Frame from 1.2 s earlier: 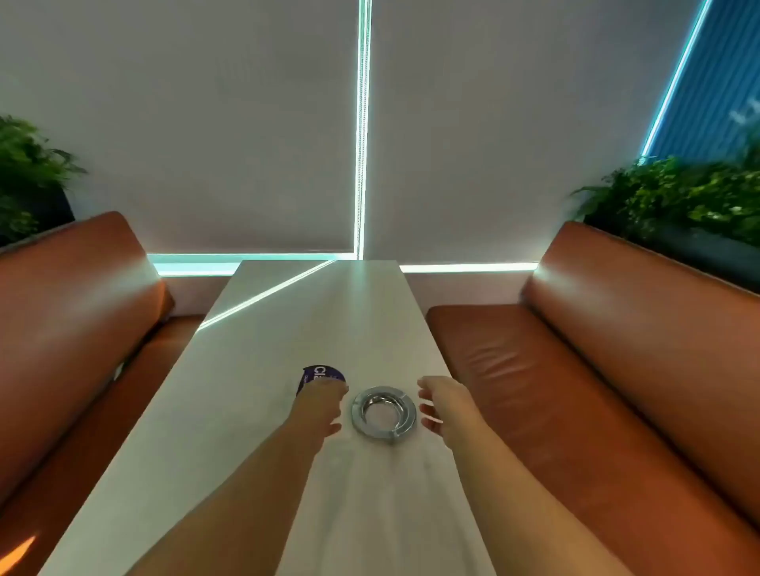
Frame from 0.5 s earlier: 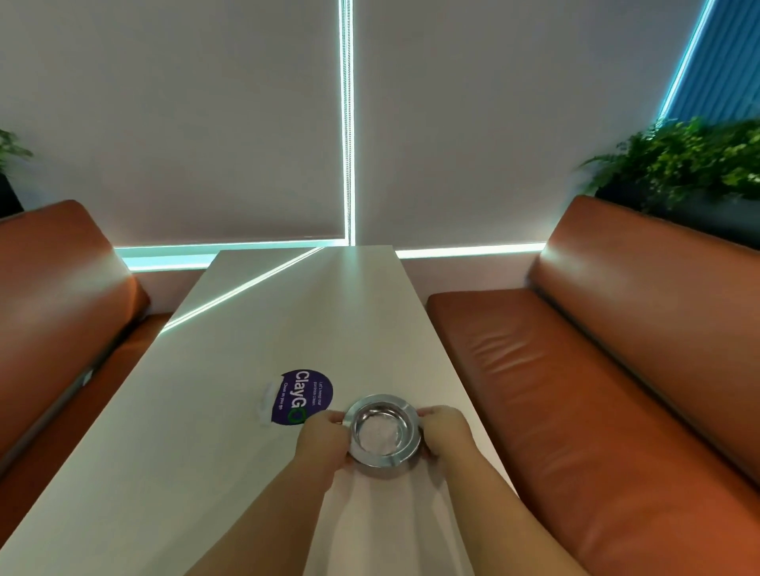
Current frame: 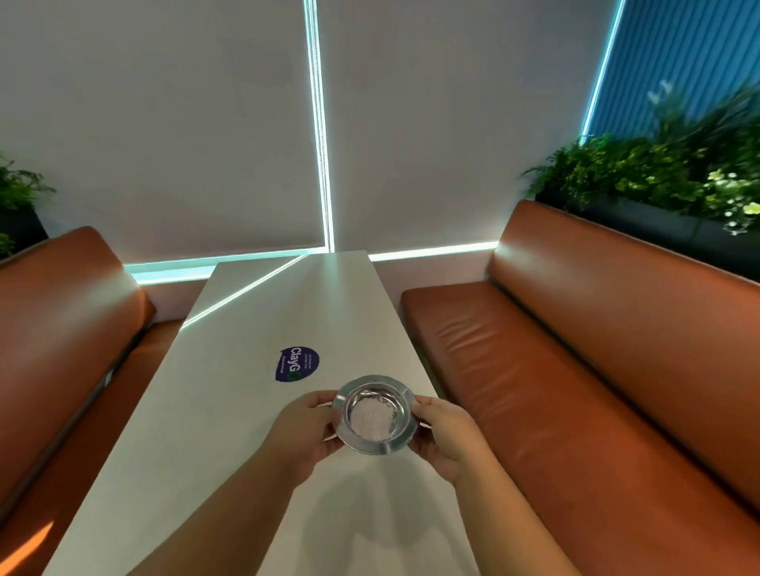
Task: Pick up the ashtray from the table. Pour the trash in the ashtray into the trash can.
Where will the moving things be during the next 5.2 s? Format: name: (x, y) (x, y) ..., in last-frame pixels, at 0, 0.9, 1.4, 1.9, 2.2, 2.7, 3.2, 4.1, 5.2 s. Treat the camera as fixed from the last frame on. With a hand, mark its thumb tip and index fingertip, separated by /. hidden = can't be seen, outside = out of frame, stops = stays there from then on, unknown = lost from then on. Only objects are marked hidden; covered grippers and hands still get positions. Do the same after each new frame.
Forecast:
round metal ashtray: (375, 414) outside outside outside outside outside outside outside outside
white paper scrap: (373, 418) outside outside outside outside outside outside hidden hidden
left hand: (341, 421)/(349, 399) outside outside outside outside outside outside outside outside
right hand: (407, 410)/(397, 405) outside outside outside outside outside outside outside outside

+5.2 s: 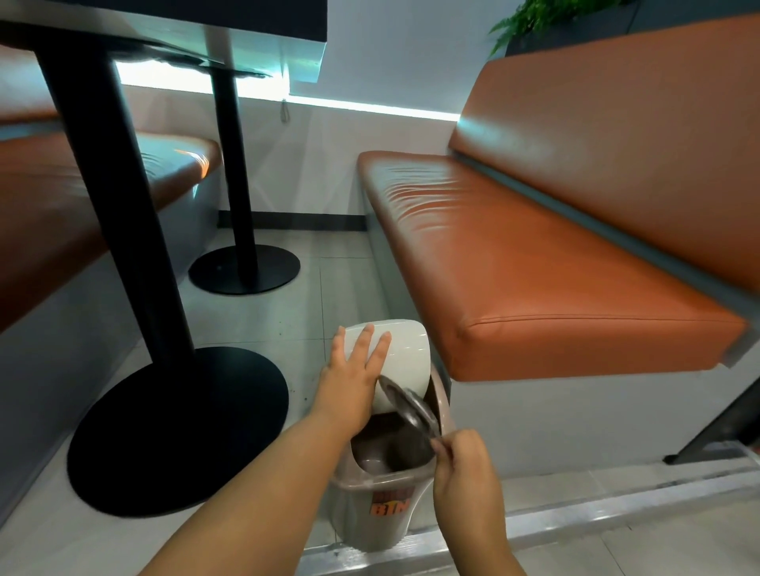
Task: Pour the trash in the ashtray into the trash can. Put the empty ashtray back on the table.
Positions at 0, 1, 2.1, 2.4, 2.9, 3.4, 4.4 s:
round metal ashtray: (410, 409) (419, 418) (482, 258) outside outside outside (179, 31)
white trash can swing lid: (387, 363) (385, 364) (407, 412) hidden hidden hidden hidden
left hand: (373, 396)/(381, 330) (377, 401)/(380, 330) (444, 238)/(448, 245) outside outside outside (147, 25)/(156, 31)
right hand: (432, 441)/(434, 460) (444, 444)/(452, 464) (517, 272)/(511, 269) outside outside outside (205, 25)/(202, 32)

